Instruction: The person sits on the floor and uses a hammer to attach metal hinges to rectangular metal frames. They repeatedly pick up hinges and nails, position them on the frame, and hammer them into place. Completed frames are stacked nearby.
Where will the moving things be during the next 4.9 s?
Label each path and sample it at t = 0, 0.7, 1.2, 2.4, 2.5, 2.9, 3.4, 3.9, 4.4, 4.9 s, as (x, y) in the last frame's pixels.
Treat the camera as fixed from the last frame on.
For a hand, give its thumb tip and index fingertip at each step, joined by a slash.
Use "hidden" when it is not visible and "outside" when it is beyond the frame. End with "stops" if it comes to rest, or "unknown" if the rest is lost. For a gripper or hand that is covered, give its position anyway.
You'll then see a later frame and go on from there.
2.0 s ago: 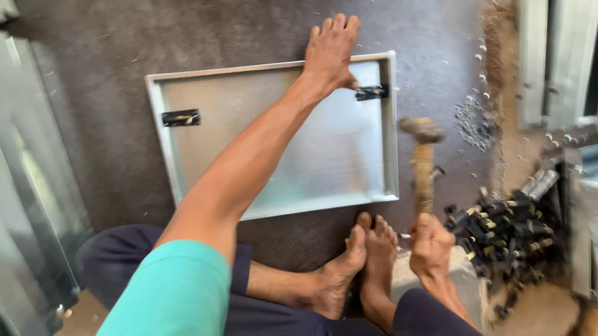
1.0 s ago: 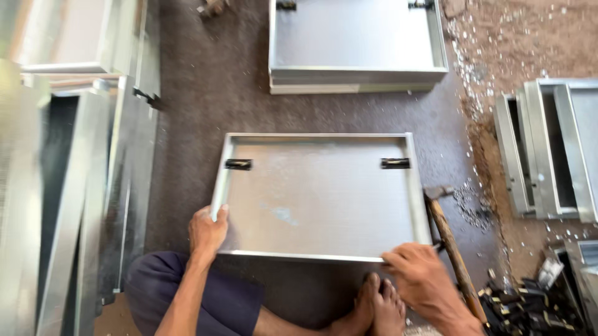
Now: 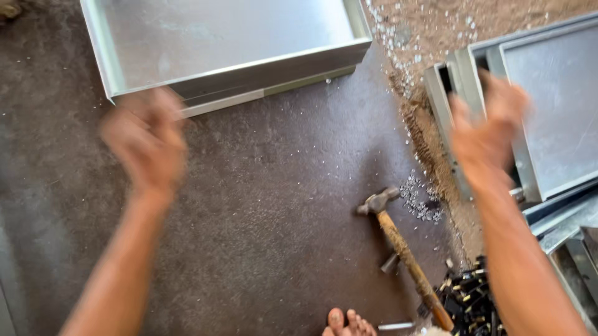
rectangular metal tray frame: (556, 107) (312, 249) (211, 291) outside stops
black latch hinge with brass pin: hidden hidden hidden (298, 335) outside (305, 316) (305, 315) (303, 328) (309, 327) (324, 318)
left hand: (181, 99)/(191, 118) (231, 306)/(217, 261) (290, 311)/(272, 291) (301, 313)/(292, 297) (292, 303)/(280, 283) (288, 282)/(287, 267) (294, 277)/(300, 272) (299, 285)/(301, 277) (305, 288)/(300, 279) (319, 280)/(317, 271)
right hand: (458, 104)/(482, 82) (396, 318)/(402, 282) (522, 303)/(540, 303) (469, 246)/(474, 241) (482, 263)/(490, 257) (441, 238)/(445, 234) (361, 284)/(358, 277) (333, 305)/(327, 297) (326, 290)/(334, 283) (340, 288)/(349, 282)

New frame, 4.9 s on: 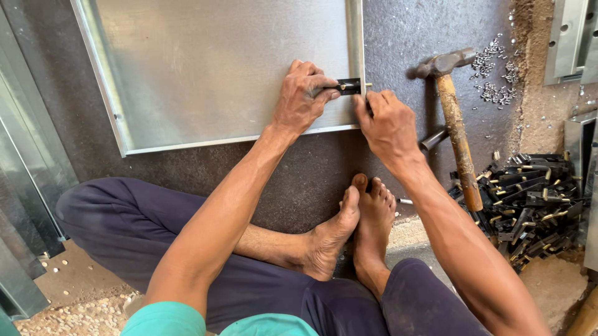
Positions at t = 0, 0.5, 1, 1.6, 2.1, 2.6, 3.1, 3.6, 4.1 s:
wooden-handled hammer: (457, 128) (447, 119) (383, 113) (462, 122) (454, 159) (586, 174) (426, 126) (478, 202) (413, 172)
thin silver punch: (405, 201) (405, 201) (405, 201) (405, 201) (350, 57) (359, 76) (345, 53) (450, 218) (450, 218)
thick dark steel punch: (433, 140) (433, 140) (433, 140) (433, 140) (433, 140) (433, 140) (433, 140) (448, 117) (340, 50)
left hand: (338, 95)/(337, 85) (338, 92)/(335, 87) (342, 86)/(336, 85) (384, 170)/(392, 159) (353, 66)/(361, 58) (354, 79)/(359, 71) (347, 56)/(352, 53) (442, 125)/(446, 112) (343, 59)/(348, 43)
right hand: (360, 99)/(371, 97) (437, 166)/(441, 166) (396, 153)/(392, 171) (461, 167)/(444, 184) (452, 201)/(437, 218) (475, 192)/(455, 198) (437, 177)/(433, 186) (468, 235)/(452, 252) (420, 205)/(415, 228)

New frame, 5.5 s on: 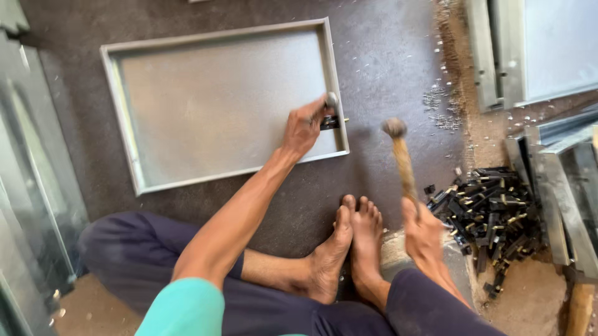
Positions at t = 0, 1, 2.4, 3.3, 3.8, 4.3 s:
rectangular metal tray frame: (226, 105) (246, 94) (239, 94) stops
wooden-handled hammer: (405, 170) (436, 172) (378, 142) (386, 139) (421, 107) (538, 158)
black latch hinge with brass pin: (329, 122) (348, 91) (337, 95) stops
thick dark steel punch: (330, 104) (426, 193) stops
left hand: (328, 114)/(333, 109) (315, 138)/(303, 133) (324, 145)/(317, 142) (326, 118)/(316, 116) (323, 92)/(315, 84) (322, 91)/(318, 85)
right hand: (406, 203)/(409, 214) (393, 136)/(384, 128) (380, 180)/(383, 192) (398, 180)/(396, 198) (408, 168)/(397, 177) (420, 160)/(412, 169)

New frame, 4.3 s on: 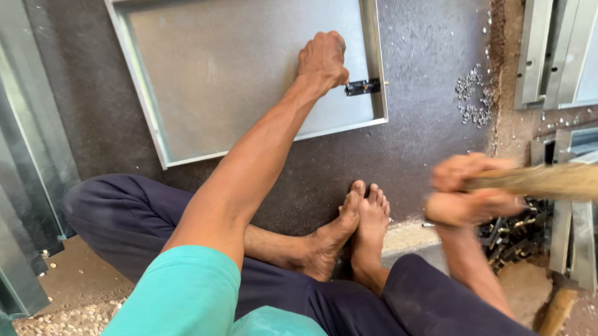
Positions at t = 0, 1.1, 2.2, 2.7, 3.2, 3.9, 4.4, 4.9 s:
rectangular metal tray frame: (254, 69) outside (221, 87) stops
wooden-handled hammer: (556, 181) (429, 166) (429, 166) (429, 166) (456, 156) (395, 117) (419, 72) (415, 149)
black latch hinge with brass pin: (363, 87) hidden (128, 52) (110, 49) stops
black latch hinge with brass pin: hidden hidden hidden (444, 90) (429, 117) (291, 120) (291, 120) (281, 122)
left hand: (336, 76)/(334, 69) outside (287, 159)/(276, 145) (327, 157)/(315, 133) (343, 137)/(342, 127) (320, 177)/(289, 168) (320, 175)/(286, 171) (288, 136)/(280, 113)
right hand: (433, 166)/(421, 173) (366, 120)/(389, 87) (489, 159)/(500, 158) (441, 119)/(455, 114) (449, 144)/(448, 141) (419, 116)/(413, 105) (425, 71)/(405, 89) (426, 158)/(429, 153)

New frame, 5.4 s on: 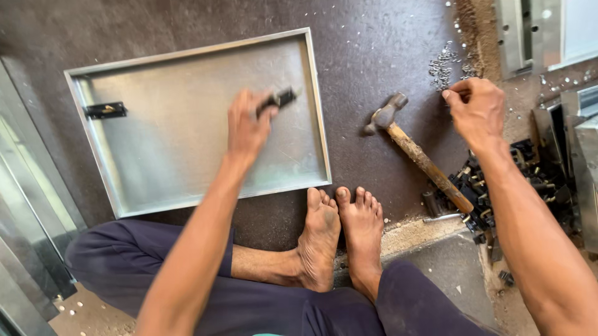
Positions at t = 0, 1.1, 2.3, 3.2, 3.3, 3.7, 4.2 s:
wooden-handled hammer: (419, 157) (419, 157) (374, 108) (538, 127) (536, 130) (504, 118) (486, 75)
black latch hinge with brass pin: (278, 101) (307, 73) (316, 75) (319, 66) stops
thin silver punch: (442, 217) hidden hidden hidden hidden (348, 74) (325, 49)
left hand: (278, 110)/(270, 90) (301, 86)/(297, 74) (314, 82)/(310, 77) (430, 214)/(433, 205) (436, 220)/(437, 214) (356, 92)/(361, 80) (330, 60)/(333, 46)
right hand: (449, 94)/(455, 91) (319, 84)/(327, 84) (374, 140)/(376, 157) (528, 167)/(506, 188) (524, 174)/(502, 193) (491, 161)/(476, 182) (468, 152)/(443, 168)

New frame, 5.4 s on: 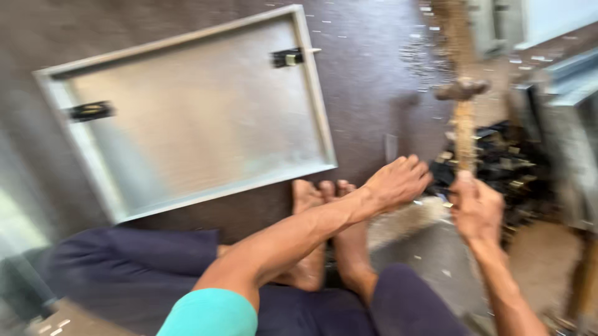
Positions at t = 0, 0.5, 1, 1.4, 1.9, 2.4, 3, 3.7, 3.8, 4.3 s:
rectangular metal tray frame: (192, 117) (192, 117) (192, 117) (192, 117) (192, 117) (192, 117) (179, 120) (203, 119) (210, 106) (200, 105)
wooden-handled hammer: (464, 140) (377, 117) (368, 51) (390, 102) (412, 151) (405, 169) (405, 169) (405, 169) (405, 169) (357, 96)
black latch hinge with brass pin: (90, 111) (90, 111) (90, 111) (90, 111) (90, 111) (90, 111) (45, 125) (81, 127) (94, 115) (89, 116)
black latch hinge with brass pin: (288, 58) (288, 58) (288, 58) (288, 58) (288, 58) (288, 58) (262, 49) (275, 52) (281, 39) (286, 31)
thick dark steel punch: hidden (252, 17) (235, 25) (219, 7) (252, 146) stops
left hand: (416, 185)/(421, 179) (280, 30)/(283, 6) (291, 41)/(295, 23) (287, 34)/(289, 17) (285, 47)/(277, 42) (243, 190)/(231, 183) (233, 191)/(220, 193) (257, 186)/(247, 190) (262, 179)/(252, 181) (272, 18)/outside
right hand: (458, 171)/(449, 194) (392, 152)/(388, 174) (362, 120)/(364, 127) (366, 124)/(362, 125) (434, 151)/(440, 146) (421, 67)/(426, 68) (366, 85)/(368, 75) (395, 114)/(407, 98) (414, 170)/(438, 159) (364, 139)/(368, 141)

